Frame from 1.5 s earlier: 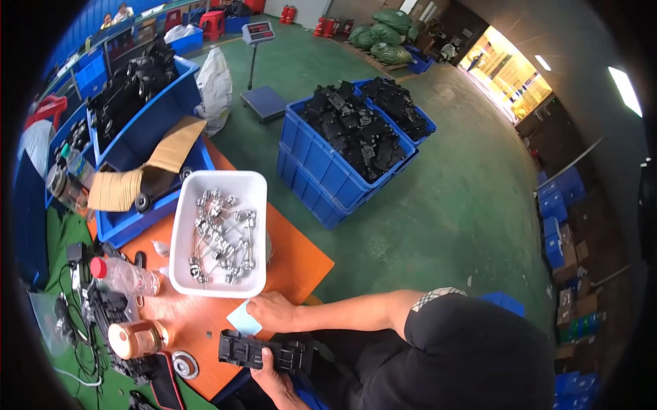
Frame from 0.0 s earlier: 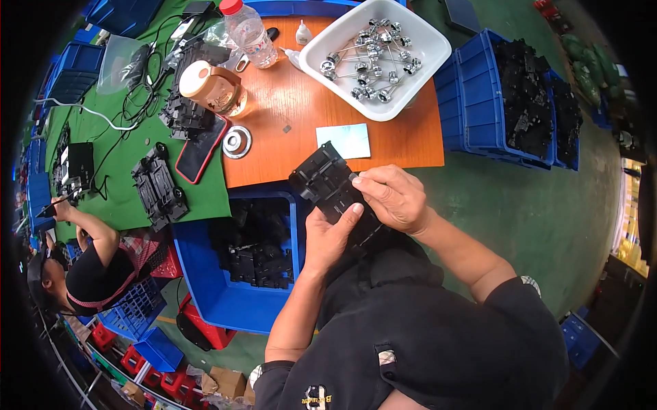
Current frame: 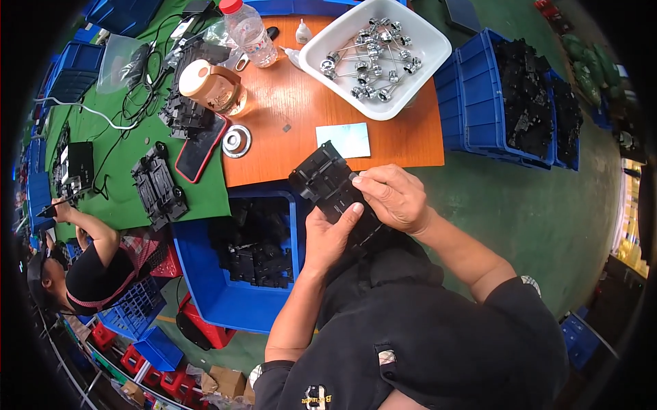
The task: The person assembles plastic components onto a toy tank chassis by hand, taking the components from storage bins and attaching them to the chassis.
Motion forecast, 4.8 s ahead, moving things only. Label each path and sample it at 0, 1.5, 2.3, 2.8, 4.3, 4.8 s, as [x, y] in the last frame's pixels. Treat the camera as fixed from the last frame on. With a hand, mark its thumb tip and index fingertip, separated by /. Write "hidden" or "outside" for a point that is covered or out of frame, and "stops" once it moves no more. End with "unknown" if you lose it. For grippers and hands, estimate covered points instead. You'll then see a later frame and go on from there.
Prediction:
black plastic toy chassis: [337, 195] [347, 197] [347, 200] [343, 206] [340, 218] [341, 219]
left hand: [358, 206]/[354, 193] [369, 211]/[362, 201] [366, 215]/[359, 206] [366, 220]/[363, 213] [364, 229]/[362, 227] [367, 231]/[363, 229]

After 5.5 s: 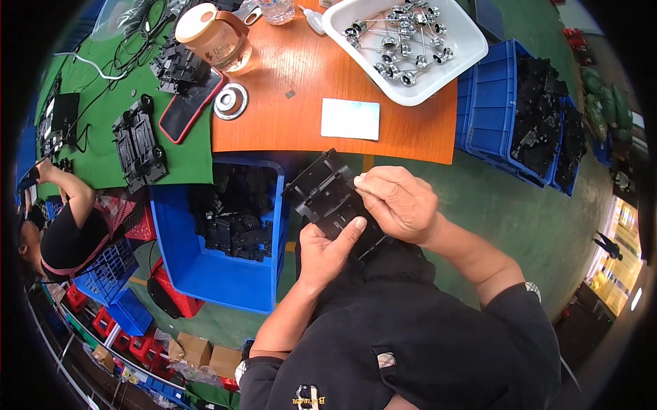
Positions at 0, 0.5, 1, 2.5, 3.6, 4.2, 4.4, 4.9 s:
black plastic toy chassis: [335, 203] [326, 202] [323, 200] [128, 163] [138, 146] [129, 144] stops
left hand: [361, 222]/[359, 215] [354, 224]/[349, 205] [351, 220]/[347, 202] [112, 162]/[114, 158] [127, 132]/[117, 133] [148, 59]/[154, 53] [149, 58]/[153, 53] [151, 53]/[151, 57]
right hand: [366, 188]/[364, 180] [358, 191]/[361, 184] [353, 197]/[348, 190] [347, 177]/[342, 160] [311, 169]/[309, 153] [330, 179]/[330, 163] [326, 182]/[327, 167] [320, 183]/[322, 168]

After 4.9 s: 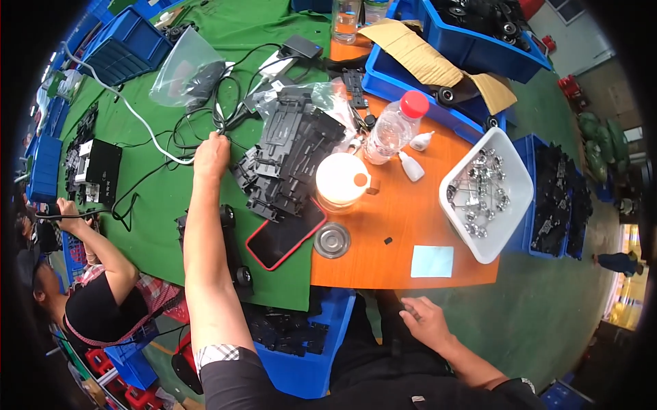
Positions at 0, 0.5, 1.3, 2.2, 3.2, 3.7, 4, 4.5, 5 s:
black plastic toy chassis: [283, 128] [283, 128] [283, 128] [272, 142] [395, 312] [408, 291] stops
small flat black piece: hidden hidden [400, 316] hidden [437, 253] stops
left hand: [220, 143]/[218, 147] [302, 253]/[298, 257] [335, 281]/[335, 280] [260, 152]/[249, 155] [408, 317]/[398, 301] [420, 299]/[412, 278] [421, 297]/[413, 279] [421, 296]/[414, 280] [421, 294]/[415, 284]
right hand: [404, 312]/[406, 300] [403, 311]/[398, 302] [407, 317]/[401, 309] [427, 319]/[424, 313] [440, 255]/[439, 247] stops

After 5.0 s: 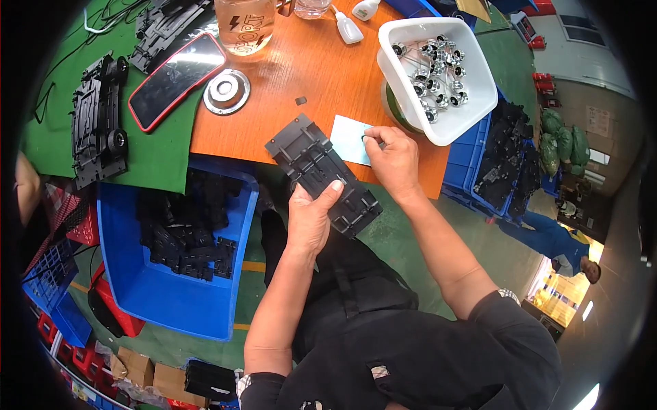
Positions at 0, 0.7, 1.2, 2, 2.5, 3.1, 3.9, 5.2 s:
black plastic toy chassis: [323, 175] [312, 186] [307, 192] [304, 200] [311, 198] [320, 191] [325, 195] [321, 171]
small flat black piece: [363, 138] [380, 170] [376, 213] [371, 214] [361, 213] [366, 208] [368, 209] [364, 140]
left hand: [340, 181]/[333, 167] [321, 191]/[315, 173] [311, 193]/[305, 173] [303, 199]/[299, 178] [325, 208]/[318, 187] [338, 211]/[335, 192] [340, 211]/[334, 195] [330, 176]/[323, 161]
right hand: [371, 139]/[370, 134] [383, 180]/[388, 176] [378, 219]/[385, 220] [378, 222]/[379, 221] [371, 220]/[370, 218] [378, 219]/[376, 211] [379, 220]/[375, 215] [369, 140]/[368, 137]

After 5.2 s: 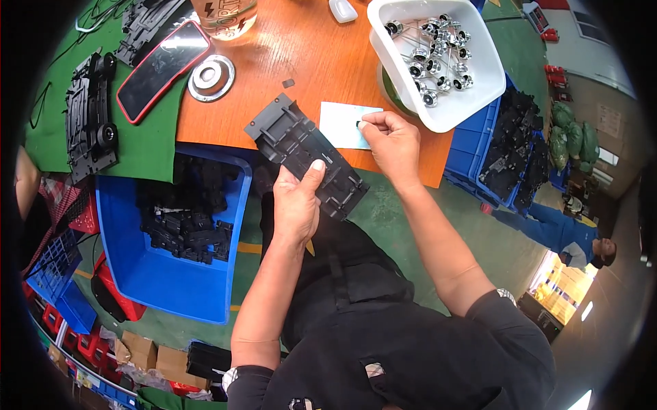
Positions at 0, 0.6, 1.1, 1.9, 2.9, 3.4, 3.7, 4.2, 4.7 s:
black plastic toy chassis: [307, 157] [308, 157] [308, 158] [304, 179] [281, 207] [328, 281] [336, 272] [324, 228] [326, 208]
small flat black piece: [359, 124] [353, 123] [360, 120] [363, 193] [375, 161] [338, 161] [364, 144] [368, 170] [348, 203]
light blue paper sheet: [349, 125] [346, 125] [351, 127] [377, 138] stops
right hand: [364, 124]/[364, 121] [363, 125]/[361, 123] [368, 124]/[368, 120] [376, 201]/[374, 194] [381, 165]/[382, 156] [348, 164]/[342, 155] [375, 151]/[375, 139] [384, 174]/[372, 159] [362, 206]/[364, 198]

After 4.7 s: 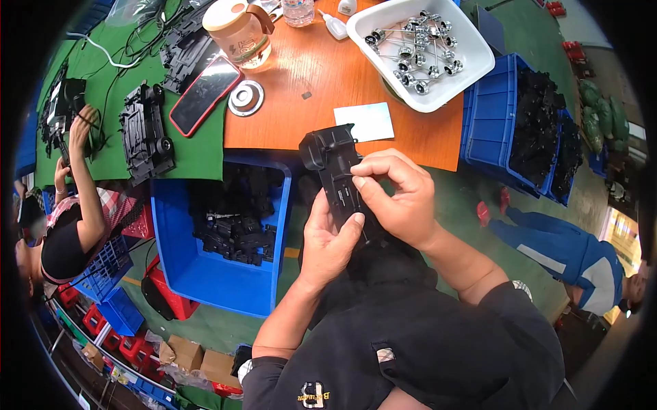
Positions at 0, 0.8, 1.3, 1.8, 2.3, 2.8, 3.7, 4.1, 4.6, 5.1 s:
black plastic toy chassis: [341, 187] [346, 187] [348, 186] [350, 186] [352, 186] [352, 187] [348, 187] [347, 184] [338, 183] [323, 182]
left hand: [359, 217]/[346, 180] [367, 220]/[349, 180] [370, 221]/[350, 180] [372, 220]/[352, 179] [373, 219]/[353, 179] [369, 218]/[351, 183] [369, 216]/[349, 181] [369, 217]/[347, 182] [361, 214]/[340, 182] [347, 212]/[325, 181]
right hand: [362, 177]/[361, 170] [356, 189]/[359, 184] [358, 191]/[360, 185] [361, 190]/[365, 184] [365, 190]/[367, 185] [365, 192]/[367, 185] [360, 191]/[363, 182] [360, 190]/[359, 180] [348, 186]/[348, 178] [329, 182]/[327, 175]

